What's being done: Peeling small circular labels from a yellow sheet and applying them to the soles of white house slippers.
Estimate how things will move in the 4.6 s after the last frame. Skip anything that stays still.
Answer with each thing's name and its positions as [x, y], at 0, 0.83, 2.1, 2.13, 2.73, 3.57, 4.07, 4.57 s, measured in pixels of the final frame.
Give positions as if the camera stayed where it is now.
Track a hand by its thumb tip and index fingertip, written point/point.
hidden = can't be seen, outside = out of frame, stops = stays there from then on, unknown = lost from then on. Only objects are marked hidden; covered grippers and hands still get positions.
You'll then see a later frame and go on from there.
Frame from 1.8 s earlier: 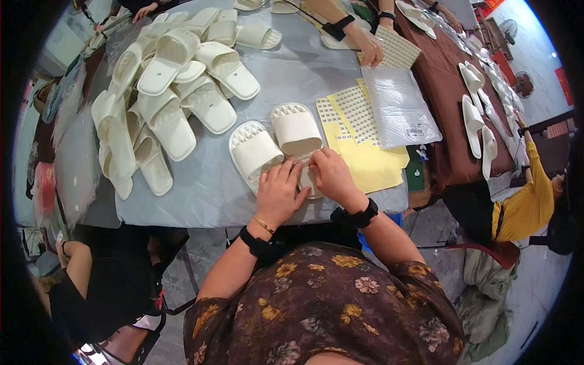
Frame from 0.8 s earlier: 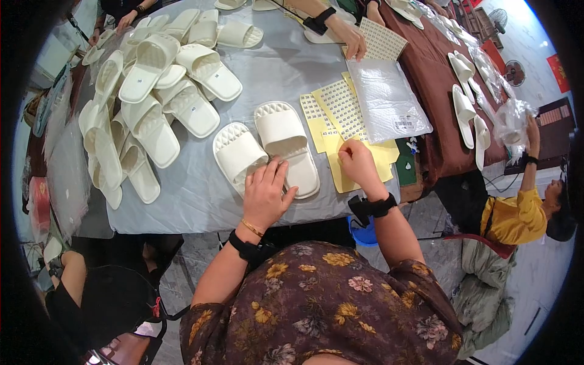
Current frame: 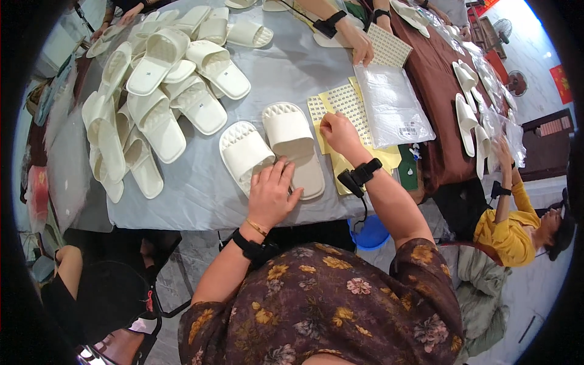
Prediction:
right hand: [325, 127]/[324, 124] [342, 125]/[339, 123] [323, 128]/[325, 127] [323, 128]/[325, 127] [326, 135]/[324, 133] [324, 134]/[325, 132] [322, 130]/[324, 130] [368, 135]/[368, 134]

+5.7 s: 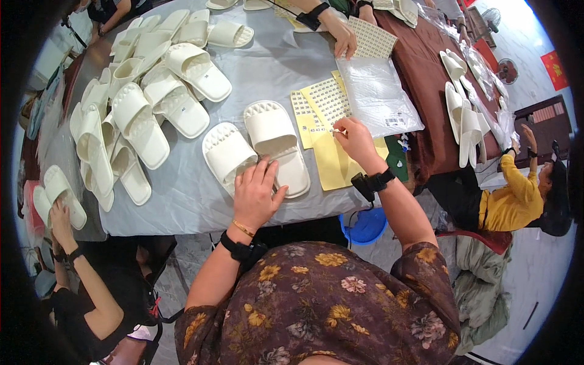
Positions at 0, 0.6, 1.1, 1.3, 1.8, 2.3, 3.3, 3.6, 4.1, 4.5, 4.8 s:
right hand: [338, 133]/[337, 128] [335, 133]/[335, 131] [340, 133]/[338, 129] [340, 134]/[340, 129] [333, 133]/[332, 130] [333, 136]/[335, 131] [293, 163]/[293, 156] [289, 153]/[296, 148] [316, 148]/[319, 144] [326, 153]/[327, 149] [327, 152]/[327, 148]

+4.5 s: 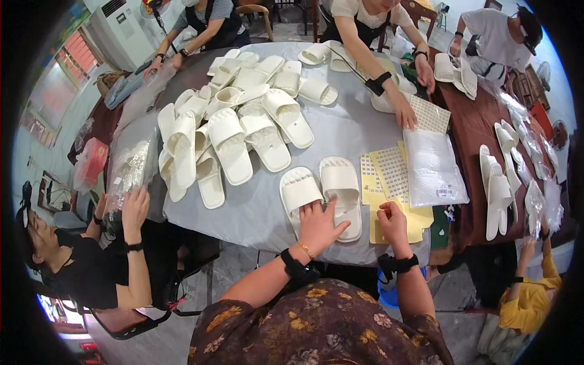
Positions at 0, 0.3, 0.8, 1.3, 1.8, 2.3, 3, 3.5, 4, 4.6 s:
pair of white slippers: [321, 196] [317, 199] [224, 92] [196, 109] stops
pair of white slippers: [499, 196] [499, 196] [499, 196] [499, 196] [499, 194] [506, 184] [339, 201] [324, 205] [316, 199] [316, 197]
left hand: [344, 222]/[333, 199] [342, 216]/[323, 194] [236, 108]/[218, 99] [288, 213]/[284, 196] [293, 222]/[289, 208] [306, 225]/[300, 210] [296, 224]/[287, 205] [301, 224]/[294, 199] [333, 231]/[333, 213] [337, 235]/[330, 213]
right hand: [380, 212]/[382, 209] [381, 211]/[382, 208] [381, 211]/[382, 208] [479, 208]/[479, 205] [499, 191]/[509, 188] [513, 185]/[513, 179] [354, 203]/[358, 179] [358, 225]/[361, 205] [348, 222]/[350, 215] [343, 212]/[345, 212]

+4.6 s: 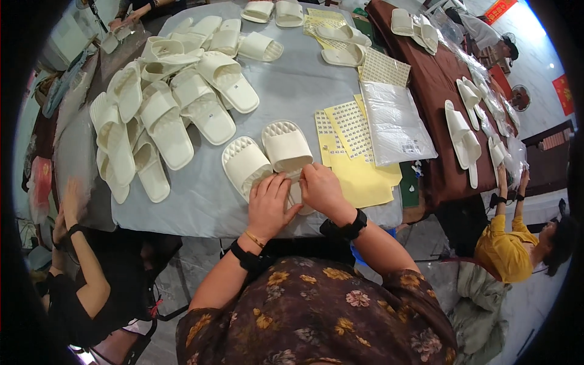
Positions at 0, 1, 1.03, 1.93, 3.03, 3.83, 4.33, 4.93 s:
pair of white slippers: [271, 165] [271, 165] [271, 165] [271, 165] [271, 168] [148, 66] [155, 75] [155, 75]
left hand: [300, 205]/[289, 182] [302, 205]/[292, 180] [302, 205]/[292, 180] [301, 205]/[289, 181] [290, 195]/[278, 177] [155, 81]/[150, 74] [250, 197]/[241, 179] [256, 199]/[242, 180]
right hand: [303, 179]/[305, 178] [305, 174]/[307, 173] [305, 174]/[307, 172] [304, 178]/[310, 170] [321, 179]/[323, 178] [315, 178]/[316, 177] [448, 154]/[449, 151] [452, 130]/[459, 127]

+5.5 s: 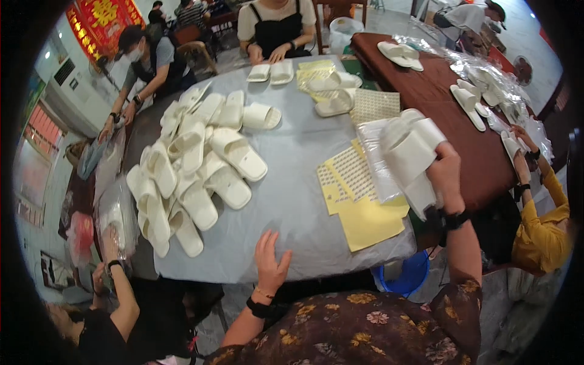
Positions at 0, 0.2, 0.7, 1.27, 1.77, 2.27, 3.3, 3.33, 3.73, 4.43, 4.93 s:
pair of white slippers: [413, 160] [326, 210] [287, 228] [286, 220] stops
left hand: [291, 253]/[275, 234] [301, 263]/[280, 238] [280, 256]/[264, 238] [315, 250]/[312, 232] stops
right hand: [425, 156]/[426, 149] [338, 203]/[340, 190] [337, 228]/[337, 218] [324, 236]/[322, 223] [317, 228]/[317, 224] [317, 228]/[317, 224] [316, 226]/[318, 223] [317, 227]/[318, 223] [325, 226]/[324, 222] [357, 212]/[358, 207] [356, 205]/[357, 203]

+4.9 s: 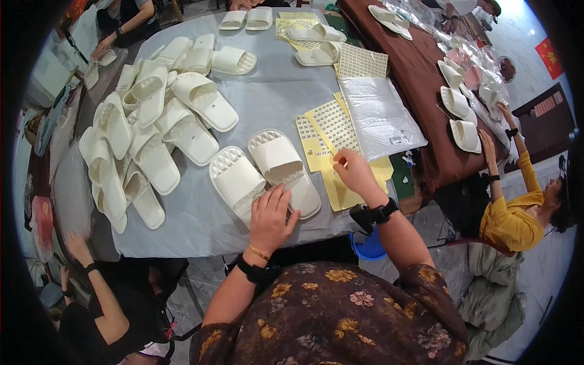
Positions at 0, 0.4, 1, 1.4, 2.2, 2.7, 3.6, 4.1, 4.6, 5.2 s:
pair of white slippers: [264, 179] [264, 179] [264, 179] [264, 179] [264, 179] [264, 179] [270, 184] [225, 191] [102, 100] [102, 100]
right hand: [336, 164]/[336, 161] [317, 148]/[317, 146] [316, 148]/[316, 148] [316, 149]/[317, 148] [301, 183]/[301, 179] [312, 183]/[312, 178] [334, 198]/[333, 195] [336, 196]/[335, 193] [357, 186]/[354, 180] unknown

